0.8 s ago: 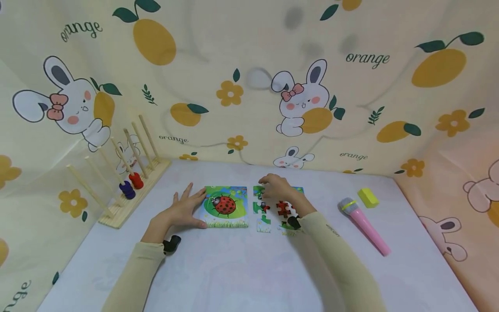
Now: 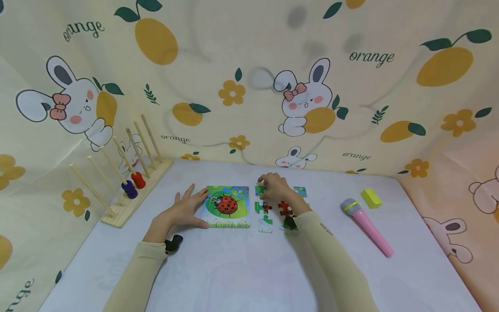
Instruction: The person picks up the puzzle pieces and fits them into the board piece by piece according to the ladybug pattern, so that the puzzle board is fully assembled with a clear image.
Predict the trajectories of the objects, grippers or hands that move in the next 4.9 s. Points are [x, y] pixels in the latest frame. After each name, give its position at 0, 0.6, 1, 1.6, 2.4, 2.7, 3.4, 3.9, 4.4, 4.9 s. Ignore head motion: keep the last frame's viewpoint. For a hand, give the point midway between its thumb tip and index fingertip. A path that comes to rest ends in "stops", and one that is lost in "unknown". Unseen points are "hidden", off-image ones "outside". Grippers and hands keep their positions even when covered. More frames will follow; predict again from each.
green corner puzzle piece: [260, 190] [261, 189] [259, 189] [218, 195] [214, 192] stops
right hand: [263, 190] [264, 191] [262, 187] [227, 190] [219, 194] [223, 202] unknown

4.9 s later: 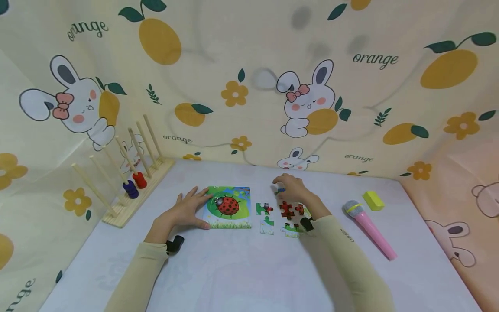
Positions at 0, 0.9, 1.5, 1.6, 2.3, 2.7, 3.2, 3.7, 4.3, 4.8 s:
blue-green edge puzzle piece: [280, 190] [282, 192] [283, 191] [283, 191] [279, 189] [257, 189] [235, 192] [229, 192] stops
right hand: [278, 189] [289, 191] [289, 192] [289, 192] [283, 189] [261, 188] [240, 191] [233, 192] stops

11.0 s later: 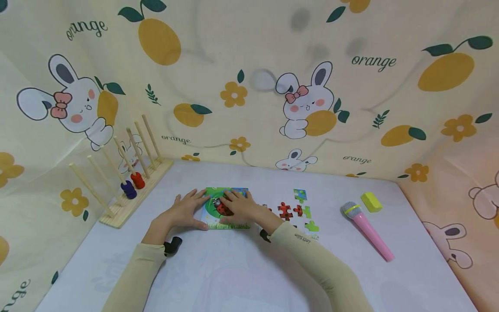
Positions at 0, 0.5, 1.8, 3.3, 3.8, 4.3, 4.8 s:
right hand: [224, 208] [225, 206] [304, 192] stops

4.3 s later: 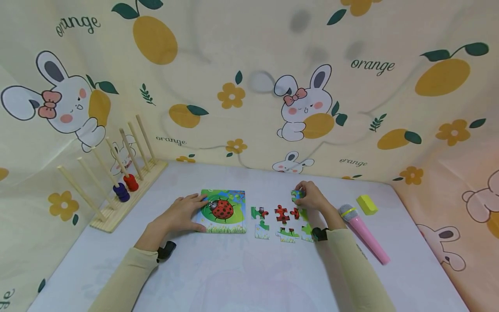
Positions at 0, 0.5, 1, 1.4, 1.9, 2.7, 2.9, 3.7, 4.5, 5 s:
blue corner puzzle piece: [296, 195] [296, 195] [295, 194] [281, 188] [244, 192] [236, 195] stops
right hand: [300, 196] [300, 195] [300, 193] [283, 187] [245, 190] [237, 195] [237, 196] stops

